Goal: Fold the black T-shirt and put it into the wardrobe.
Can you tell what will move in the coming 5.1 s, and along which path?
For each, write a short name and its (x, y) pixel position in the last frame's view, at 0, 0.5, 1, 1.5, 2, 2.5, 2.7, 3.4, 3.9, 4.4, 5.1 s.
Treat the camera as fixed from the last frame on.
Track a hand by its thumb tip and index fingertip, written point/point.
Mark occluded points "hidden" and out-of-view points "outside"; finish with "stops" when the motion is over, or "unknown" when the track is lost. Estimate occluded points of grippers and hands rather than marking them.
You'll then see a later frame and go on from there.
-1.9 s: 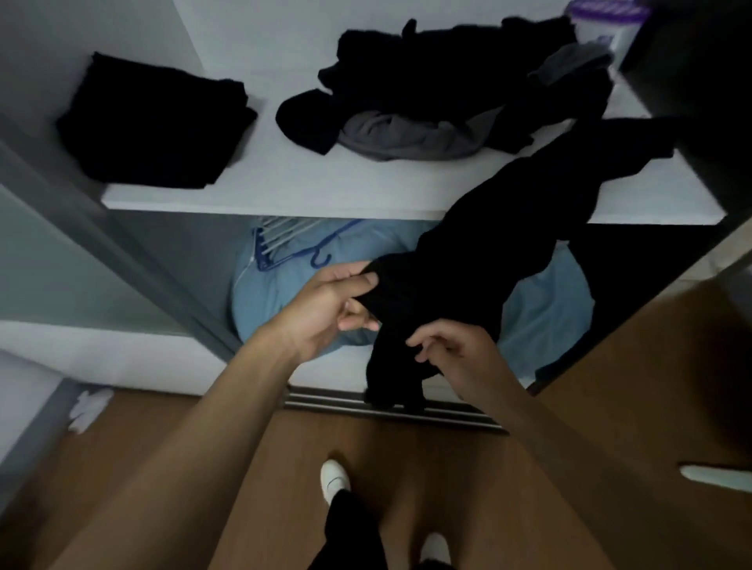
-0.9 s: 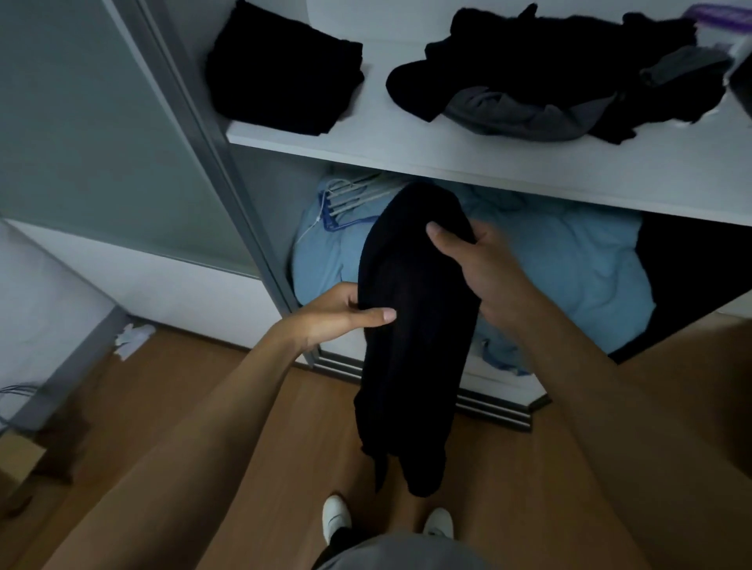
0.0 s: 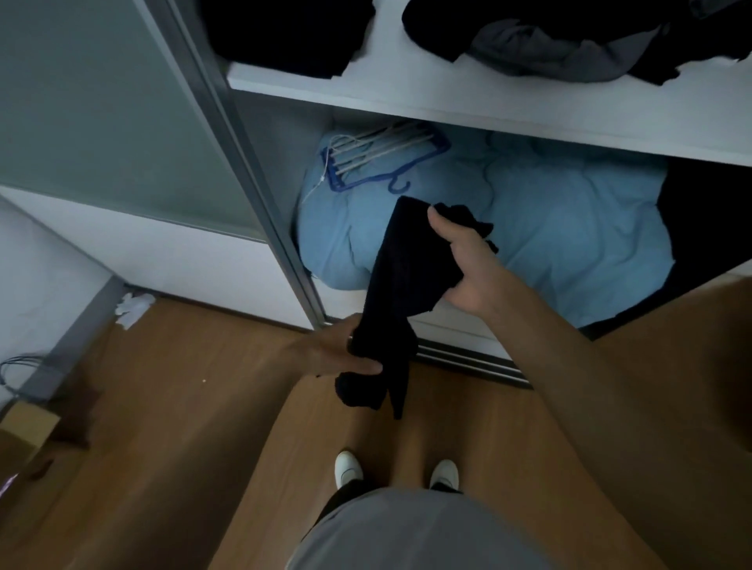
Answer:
plain black T-shirt: (397, 288) (414, 293) (368, 308) (409, 291) (413, 291) (395, 340) (387, 345) (396, 319) (408, 299) (383, 331) (402, 337)
left hand: (382, 368)/(387, 326) (353, 247)/(370, 261) (362, 189)/(371, 216) (357, 252)/(357, 236) (365, 300)/(380, 298) (386, 258)/(379, 273) (383, 252)/(369, 270) (313, 286)/(315, 291) (335, 249)/(341, 257) (390, 269)/(385, 265) (330, 285)/(340, 291)
right hand: (420, 212)/(401, 229) (534, 212)/(506, 216) (400, 296)/(421, 323) (431, 215)/(409, 225) (466, 218)/(429, 228) (443, 284)/(467, 274) (425, 312)/(449, 322) (469, 276)/(470, 283) (510, 271)/(503, 276) (418, 271)/(428, 286) (451, 307)/(470, 322)

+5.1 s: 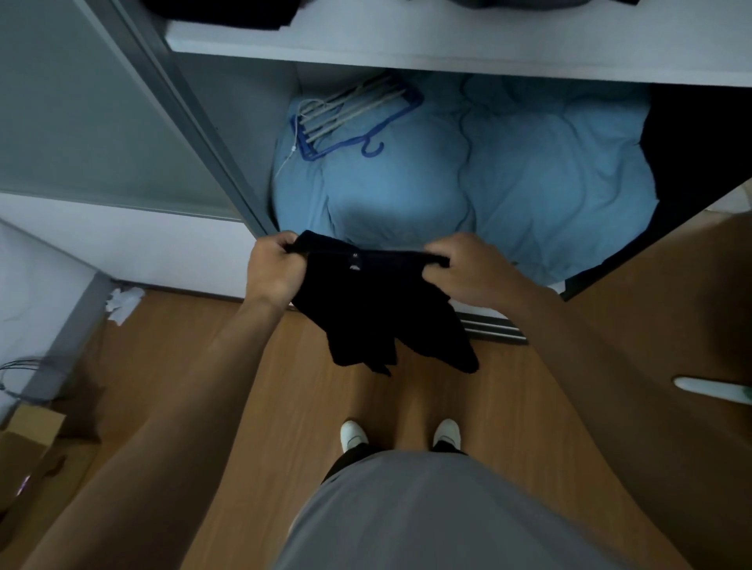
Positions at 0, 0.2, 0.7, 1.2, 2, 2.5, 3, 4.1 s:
plain black T-shirt: (376, 300) (376, 295) (391, 308) (399, 327) (399, 286) (421, 296) (433, 324) (426, 338)
left hand: (299, 254)/(311, 259) (306, 250)/(320, 249) (327, 244)/(328, 255) (341, 279)/(323, 286) (329, 214)/(309, 222) (402, 247)/(406, 261) (441, 294)/(448, 287) (387, 287)/(382, 283)
right hand: (423, 263)/(441, 276) (437, 295)/(454, 306) (428, 277)/(450, 304) (457, 299)/(492, 322) (485, 266)/(498, 270) (455, 253)/(447, 264) (441, 257)/(433, 267) (420, 274)/(431, 266)

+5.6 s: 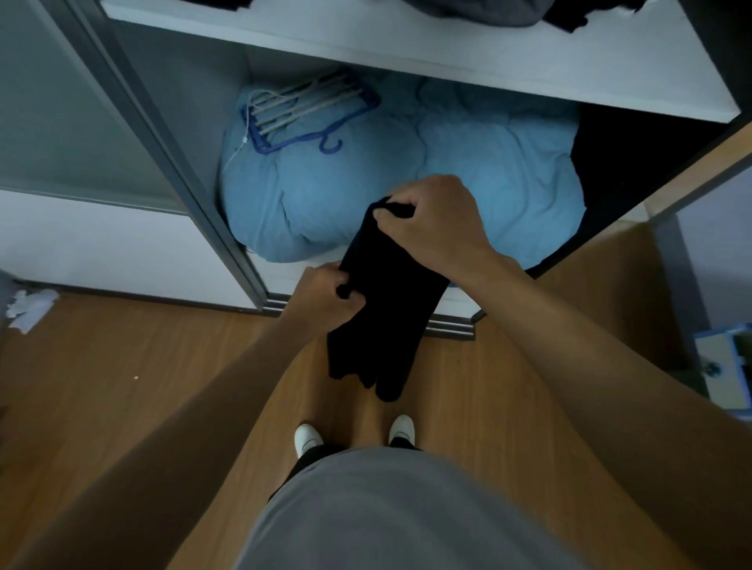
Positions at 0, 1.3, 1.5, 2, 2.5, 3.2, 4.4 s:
plain black T-shirt: (388, 300) (368, 297) (361, 307) (353, 315) (366, 335) (386, 335) (394, 336)
left hand: (356, 293)/(338, 302) (282, 285)/(281, 297) (269, 296)/(272, 307) (267, 266)/(278, 277) (288, 263)/(294, 277) (349, 268)/(369, 285) (341, 369)/(342, 353)
right hand: (380, 208)/(400, 231) (420, 229)/(434, 235) (393, 246)/(403, 243) (414, 272)/(427, 276) (372, 315)/(386, 315) (382, 307)/(368, 301) (395, 303)/(396, 298)

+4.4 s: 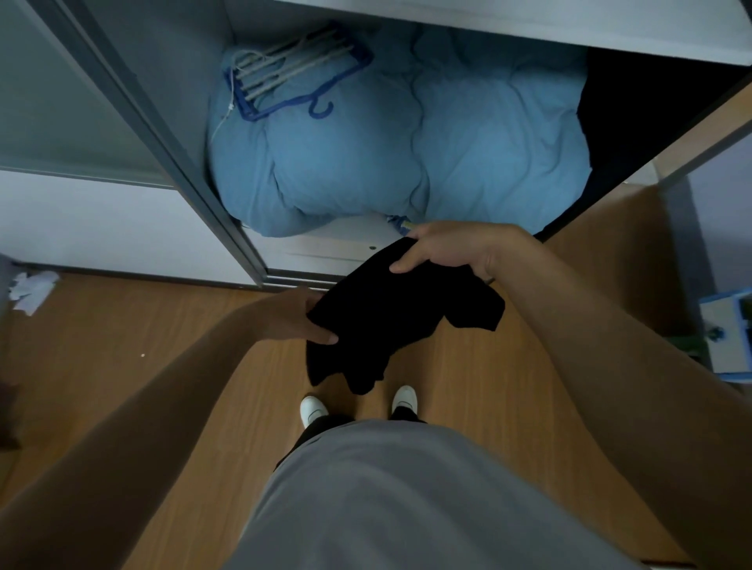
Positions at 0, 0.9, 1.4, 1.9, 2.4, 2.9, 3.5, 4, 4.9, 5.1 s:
plain black T-shirt: (388, 306) (361, 306) (381, 275) (411, 264) (415, 281) (435, 275) (465, 293) (452, 289) (458, 276) (457, 267)
left hand: (336, 341)/(336, 325) (271, 268)/(291, 261) (327, 237)/(367, 250) (396, 247)/(398, 248) (388, 235)/(390, 247) (411, 197)/(432, 225) (423, 250)/(431, 251) (409, 239)/(420, 241) (428, 251)/(410, 231) (429, 237)/(412, 227)
right hand: (387, 271)/(389, 267) (386, 286)/(369, 283) (397, 237)/(387, 221) (495, 190)/(442, 202) (485, 242)/(481, 243) (444, 270)/(440, 247) (523, 218)/(492, 230) (496, 246)/(481, 248) (512, 247)/(508, 210) (506, 238)/(484, 227)

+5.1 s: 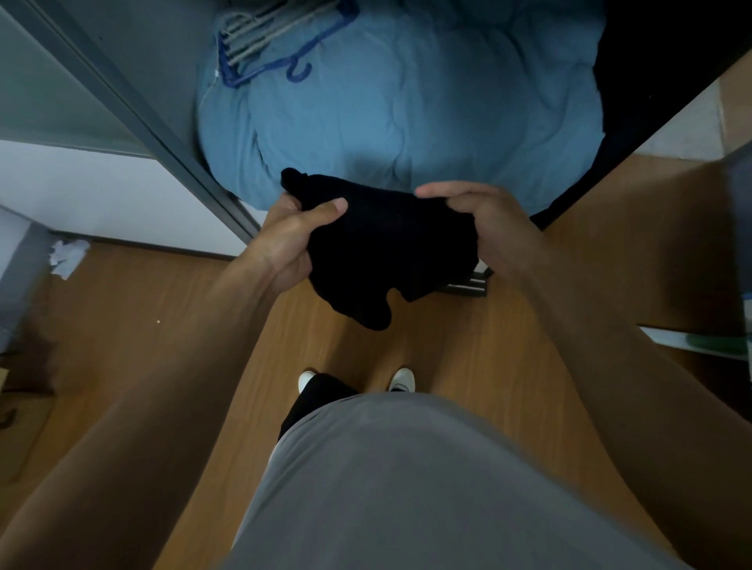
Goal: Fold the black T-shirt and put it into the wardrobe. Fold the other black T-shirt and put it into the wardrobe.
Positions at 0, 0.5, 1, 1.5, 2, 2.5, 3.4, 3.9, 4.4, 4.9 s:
plain black T-shirt: (388, 241) (323, 261) (182, 224) (145, 239) (167, 250) (29, 84) outside outside outside outside
left hand: (349, 204)/(343, 195) (294, 271)/(286, 199) (158, 202)/(161, 193) (95, 204)/(140, 213) (125, 224)/(136, 216) outside/(21, 53) outside outside outside outside
right hand: (443, 208)/(418, 195) (356, 253)/(383, 247) (281, 200)/(277, 206) (214, 199)/(221, 190) (255, 243)/(252, 230) outside/(204, 37) outside outside outside outside

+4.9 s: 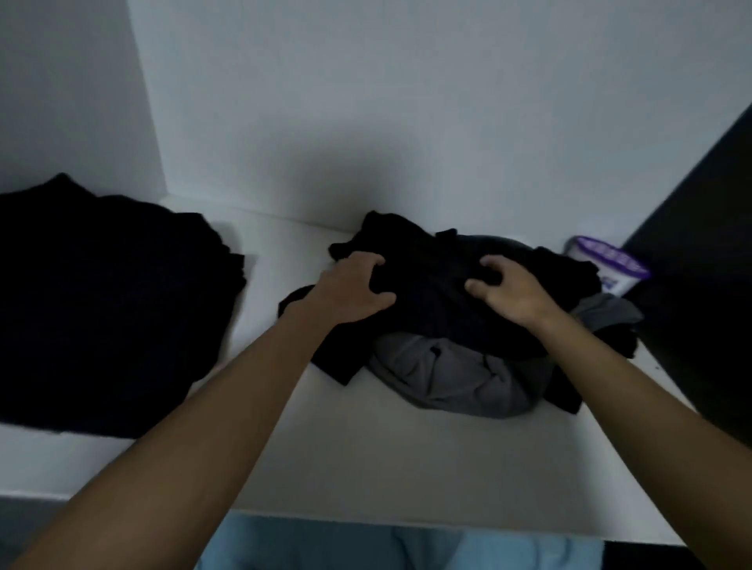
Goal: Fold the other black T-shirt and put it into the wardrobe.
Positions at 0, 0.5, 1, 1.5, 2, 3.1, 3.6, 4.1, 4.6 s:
black T-shirt with white logo: (432, 282) (443, 282) (452, 274) (556, 410) outside hidden hidden outside hidden
left hand: (396, 298)/(380, 259) (404, 302)/(396, 281) (419, 297)/(413, 264) (499, 364)/(526, 345) (459, 513)/(438, 426) outside outside outside outside
right hand: (466, 287)/(477, 268) (496, 320)/(492, 319) (538, 275)/(539, 277) (562, 450)/(554, 409) (538, 541)/(525, 544) outside outside outside unknown

